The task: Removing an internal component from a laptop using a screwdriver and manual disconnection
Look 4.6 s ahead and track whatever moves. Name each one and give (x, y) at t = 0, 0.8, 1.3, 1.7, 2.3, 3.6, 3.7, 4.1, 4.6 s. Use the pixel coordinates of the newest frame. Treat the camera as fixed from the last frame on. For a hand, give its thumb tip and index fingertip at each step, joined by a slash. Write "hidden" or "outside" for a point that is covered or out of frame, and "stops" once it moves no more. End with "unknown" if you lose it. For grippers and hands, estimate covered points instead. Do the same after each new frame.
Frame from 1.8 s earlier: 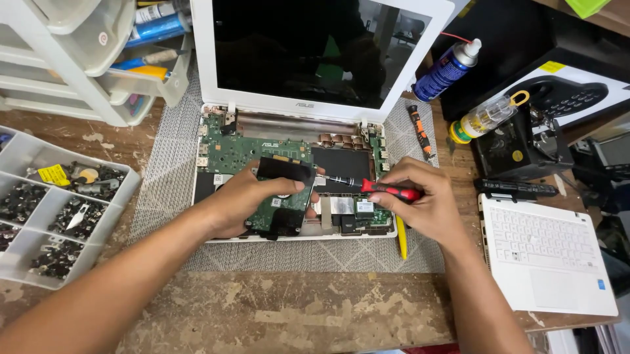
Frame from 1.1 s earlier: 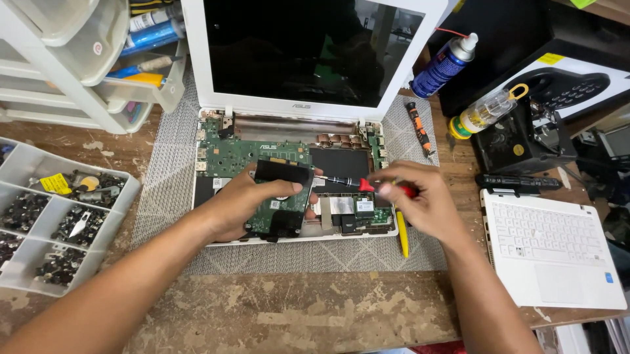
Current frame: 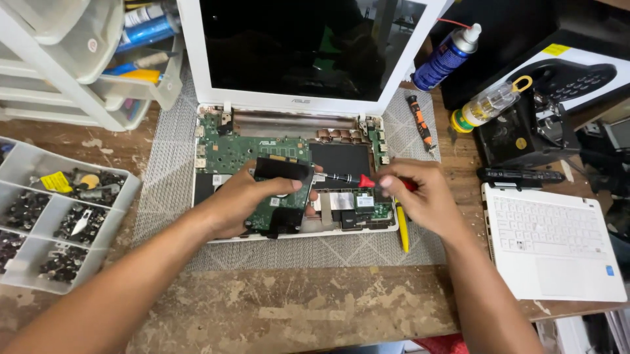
hard drive with green circuit board: (280, 197) (281, 196) (279, 196) (278, 194) (277, 191) (302, 233) (302, 232) (306, 239) (300, 230)
red and black screwdriver: (370, 182) (371, 182) (368, 182) (367, 181) (385, 161) (333, 227) (330, 225) (332, 236) (322, 228)
left hand: (298, 184)/(285, 177) (297, 181)/(280, 175) (299, 184)/(292, 179) (312, 181)/(301, 175) (299, 185)/(294, 168) (324, 229)/(337, 215) (322, 231)/(338, 215) (334, 246)/(338, 235) (322, 234)/(331, 216)
right hand: (375, 185)/(373, 182) (371, 190)/(375, 179) (371, 191)/(370, 176) (369, 188)/(369, 179) (387, 169)/(384, 170) (359, 173)/(355, 172) (358, 173)/(349, 173) (349, 172)/(336, 174) (349, 170)/(345, 170)

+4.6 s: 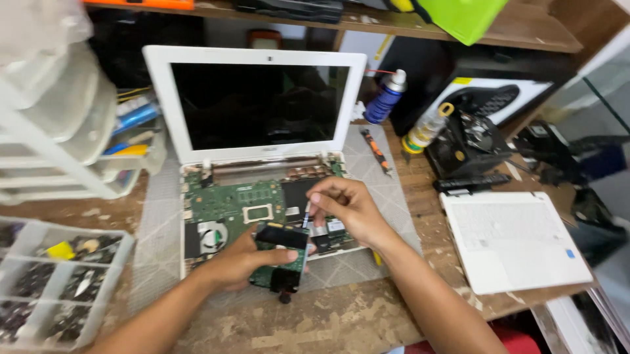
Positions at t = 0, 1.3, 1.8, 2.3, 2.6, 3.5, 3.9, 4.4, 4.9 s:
hard drive with green circuit board: (279, 257) (315, 229) (316, 230) (318, 230) (317, 230) (311, 215) stops
red and black screwdriver: (297, 252) (330, 224) (332, 224) (332, 225) (332, 224) (326, 210) stops
left hand: (296, 256)/(306, 241) (334, 223)/(323, 206) (335, 225)/(320, 210) (335, 226)/(316, 209) (336, 223)/(308, 206) (328, 206)/(328, 193) (327, 204)/(294, 198) (325, 200)/(333, 195) (326, 202)/(335, 196)
right hand: (310, 199)/(308, 200) (417, 189)/(409, 185) (408, 182)/(402, 183) (400, 168)/(395, 163) (412, 159)/(405, 153) (389, 172)/(386, 165) (395, 169)/(392, 165) (397, 165)/(393, 165) (356, 214)/(353, 214)

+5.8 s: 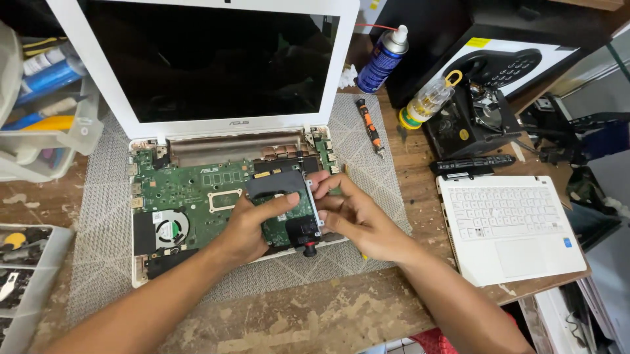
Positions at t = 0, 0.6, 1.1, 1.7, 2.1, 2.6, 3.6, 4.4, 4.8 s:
hard drive with green circuit board: (283, 208) (249, 214) (243, 210) (238, 209) (239, 210) (238, 215) (230, 214) (229, 213) (219, 210)
red and black screwdriver: (304, 208) (334, 179) (330, 215) (329, 222) (328, 227) (325, 233) (318, 231) (315, 240) (311, 231)
left hand: (303, 198)/(312, 177) (264, 196)/(277, 177) (252, 208)/(249, 180) (262, 201)/(245, 178) (264, 203)/(249, 180) (268, 206)/(252, 184) (264, 207)/(255, 183) (262, 214)/(250, 192) (254, 213)/(246, 193)
right hand: (326, 219)/(314, 200) (350, 191)/(336, 175) (331, 222)/(327, 218) (330, 225)/(325, 223) (328, 230)/(323, 231) (328, 233)/(330, 248) (320, 235)/(314, 230) (327, 247)/(322, 258) (313, 242)/(302, 229)

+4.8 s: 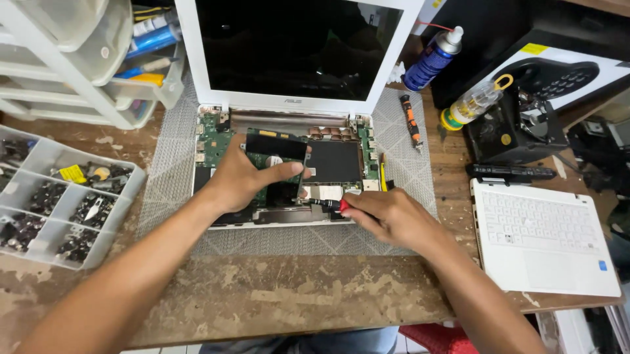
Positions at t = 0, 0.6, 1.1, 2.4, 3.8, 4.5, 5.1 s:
hard drive with green circuit board: (274, 170) (282, 175) stops
red and black screwdriver: (346, 206) (359, 202) stops
left hand: (304, 177)/(298, 160) (308, 168)/(301, 151) (307, 166)/(300, 150) (309, 168)/(282, 154) (306, 169)/(278, 154) stops
right hand: (347, 217)/(338, 205) (354, 207)/(354, 196) (353, 205)/(358, 196) (356, 205)/(363, 199) stops

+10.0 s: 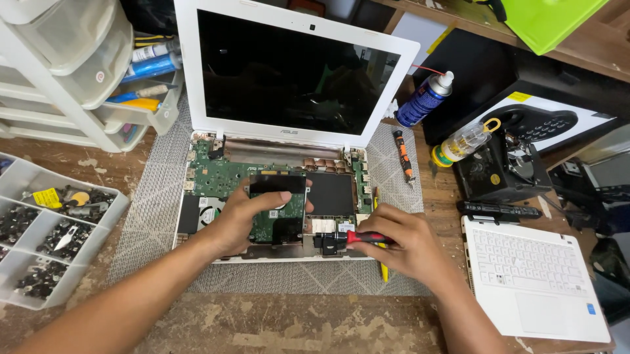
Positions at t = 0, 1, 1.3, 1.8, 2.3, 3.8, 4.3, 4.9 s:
hard drive with green circuit board: hidden hidden hidden (278, 209) (278, 208) (279, 210) (285, 222) (297, 235)
red and black screwdriver: (354, 237) (355, 237) (355, 237) (378, 205) (400, 187) (393, 200) stops
right hand: (352, 244)/(356, 236) (351, 245)/(357, 233) (354, 242)/(356, 236) (371, 217)/(377, 212) (394, 190)/(395, 192) (372, 206)/(384, 207) (337, 263)/(329, 248) (332, 257)/(327, 251)

